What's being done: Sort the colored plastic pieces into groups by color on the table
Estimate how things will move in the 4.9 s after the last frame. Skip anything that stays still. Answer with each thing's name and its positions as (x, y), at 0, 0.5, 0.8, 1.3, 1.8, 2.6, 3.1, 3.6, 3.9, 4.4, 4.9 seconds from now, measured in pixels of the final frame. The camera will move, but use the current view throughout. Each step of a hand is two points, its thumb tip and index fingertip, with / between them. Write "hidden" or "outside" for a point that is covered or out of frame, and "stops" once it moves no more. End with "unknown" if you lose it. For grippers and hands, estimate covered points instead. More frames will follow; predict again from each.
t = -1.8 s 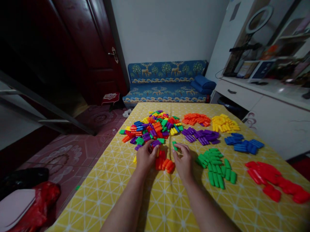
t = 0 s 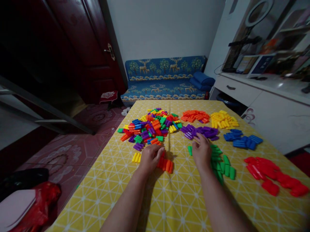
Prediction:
red plastic piece: (163, 155) (163, 155) (162, 150) (166, 149) (174, 143) (175, 142) (175, 142) (237, 158) (246, 170) stops
orange ribbed piece: (169, 166) (168, 162) (169, 161) (170, 160) (171, 159) (153, 146) (157, 144) (156, 144) (162, 146) (163, 149) (158, 150)
orange plastic piece: (161, 163) (161, 163) (161, 163) (161, 163) (158, 160) (153, 161) (152, 158) (153, 158) (155, 159) (154, 159) (159, 156)
left hand: (163, 148)/(165, 152) (158, 144)/(160, 147) (156, 143)/(159, 146) (159, 144)/(161, 147) (171, 166)/(170, 153) (151, 140)/(157, 146) (143, 140)/(156, 135) (145, 139)/(157, 135) (148, 139)/(163, 135) (147, 139)/(162, 136) (152, 140)/(164, 139)
right hand: (195, 141)/(195, 133) (167, 167)/(162, 158) (167, 157)/(162, 146) (166, 152)/(163, 145) (176, 144)/(174, 140) (176, 142)/(176, 138) (177, 142)/(176, 139) (239, 153)/(239, 155) (201, 153)/(196, 148) (166, 153)/(162, 148) (157, 157)/(157, 148)

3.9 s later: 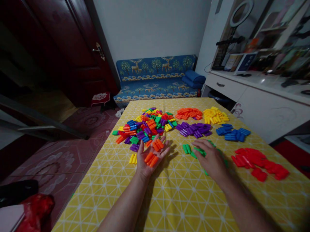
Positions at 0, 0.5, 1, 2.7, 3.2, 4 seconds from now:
left hand: (144, 140)/(159, 135) (143, 140)/(158, 135) (148, 140)/(160, 138) (155, 140)/(162, 141) (156, 140)/(163, 142) (151, 142)/(153, 141)
right hand: (196, 149)/(191, 144) (163, 152)/(158, 148) (154, 157)/(153, 148) (195, 117)/(193, 115) (192, 118)/(193, 117) (162, 154)/(160, 155)

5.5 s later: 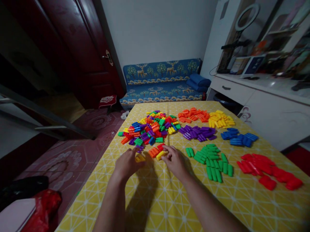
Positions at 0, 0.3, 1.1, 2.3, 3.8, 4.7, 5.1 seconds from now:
yellow four-tube piece: (140, 157) (151, 156) (172, 156) (171, 146) (211, 121) hidden hidden
small yellow piece: (161, 155) (161, 155) (178, 144) (212, 121) hidden hidden hidden
blue plastic piece: hidden hidden hidden hidden hidden (152, 141) (166, 145)
left hand: (145, 161)/(142, 149) (150, 161)/(151, 152) (171, 154)/(175, 152) (171, 144)/(173, 143) (176, 146)/(175, 143) (146, 144)/(139, 136) (158, 148)/(159, 142)
right hand: (165, 157)/(162, 147) (164, 160)/(161, 148) (177, 144)/(177, 143) (211, 120)/(213, 120) (204, 124)/(207, 119) (171, 148)/(170, 145) (168, 151)/(167, 139)

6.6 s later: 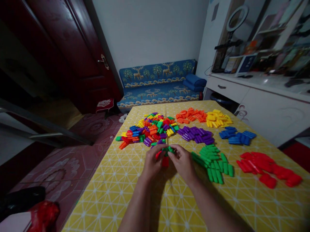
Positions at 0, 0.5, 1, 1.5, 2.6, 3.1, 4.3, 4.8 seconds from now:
small green piece: (170, 150) (191, 149) (193, 151) (193, 151) (193, 151) (193, 151) hidden hidden
blue plastic piece: (166, 150) (166, 151) (170, 154) (220, 138) (228, 144) stops
green ribbed piece: hidden hidden hidden hidden (157, 145) (158, 150) (198, 149) hidden
green tube piece: hidden hidden hidden (163, 142) hidden (167, 143) (189, 152) (189, 152)
left hand: (164, 152)/(169, 147) (168, 158)/(167, 145) (163, 152)/(164, 150) (161, 149)/(160, 153) (156, 149)/(157, 143) (155, 148)/(162, 151) (155, 146)/(157, 147) (153, 146)/(155, 145)
right hand: (170, 151)/(169, 147) (188, 148)/(183, 142) (170, 156)/(166, 150) (216, 140)/(220, 137) (162, 149)/(158, 144) (170, 146)/(172, 145) (197, 147)/(196, 144) (205, 143)/(206, 144)

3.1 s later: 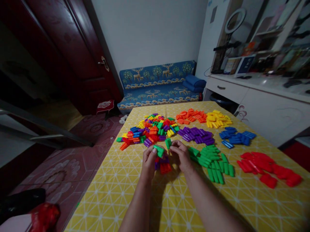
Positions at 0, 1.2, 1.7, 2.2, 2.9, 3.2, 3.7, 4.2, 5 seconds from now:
green ribbed piece: (159, 151) (199, 149) hidden hidden hidden hidden hidden hidden hidden
green tube piece: (168, 144) (190, 152) (190, 152) (190, 152) (190, 152) (190, 152) hidden hidden hidden
red ribbed piece: hidden (160, 149) (159, 148) (159, 148) (163, 151) (168, 152) (170, 149) (173, 149) (234, 150)
orange four-tube piece: (166, 168) (166, 168) (166, 168) (166, 168) (166, 168) (166, 168) (165, 165) (160, 146) (163, 152)
left hand: (156, 148)/(163, 152) (156, 146)/(158, 148) (154, 147)/(155, 146) (151, 148)/(153, 147) (159, 155)/(163, 155) (159, 156)/(164, 152) (166, 168)/(167, 156) (157, 149)/(159, 145) (158, 149)/(162, 147)
right hand: (171, 147)/(173, 146) (197, 148)/(197, 145) (205, 143)/(207, 144) (199, 143)/(201, 141) (171, 160)/(163, 145) (171, 154)/(166, 150) (171, 152)/(169, 145) (174, 150)/(172, 145) (227, 148)/(224, 146)

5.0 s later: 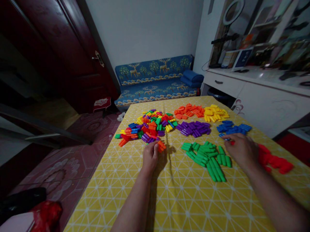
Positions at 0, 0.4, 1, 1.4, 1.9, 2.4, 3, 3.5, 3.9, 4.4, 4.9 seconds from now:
red ribbed piece: (231, 142) (235, 146) stops
orange four-tube piece: (161, 146) (166, 149) (167, 154) (167, 153) (168, 151) (168, 151) (164, 164) stops
purple ribbed piece: (158, 150) (158, 150) (158, 150) (158, 150) (158, 150) (160, 150) (163, 151) (167, 148) (197, 127) hidden hidden
left hand: (157, 144)/(160, 142) (161, 148)/(164, 142) (131, 142)/(115, 140) (119, 132)/(116, 131) (133, 134)/(136, 135) (161, 154)/(159, 142) (154, 146)/(153, 137) (162, 155)/(162, 159) (158, 150)/(159, 142) (157, 151)/(160, 141) (158, 150)/(160, 146)
right hand: (224, 141)/(221, 139) (164, 154)/(161, 141) (167, 155)/(165, 149) (167, 154)/(165, 149) (168, 152)/(166, 145) (167, 151)/(166, 146) (164, 155)/(161, 149) (167, 148)/(168, 149) (195, 127)/(196, 127) (171, 140)/(168, 134) (199, 125)/(199, 123)

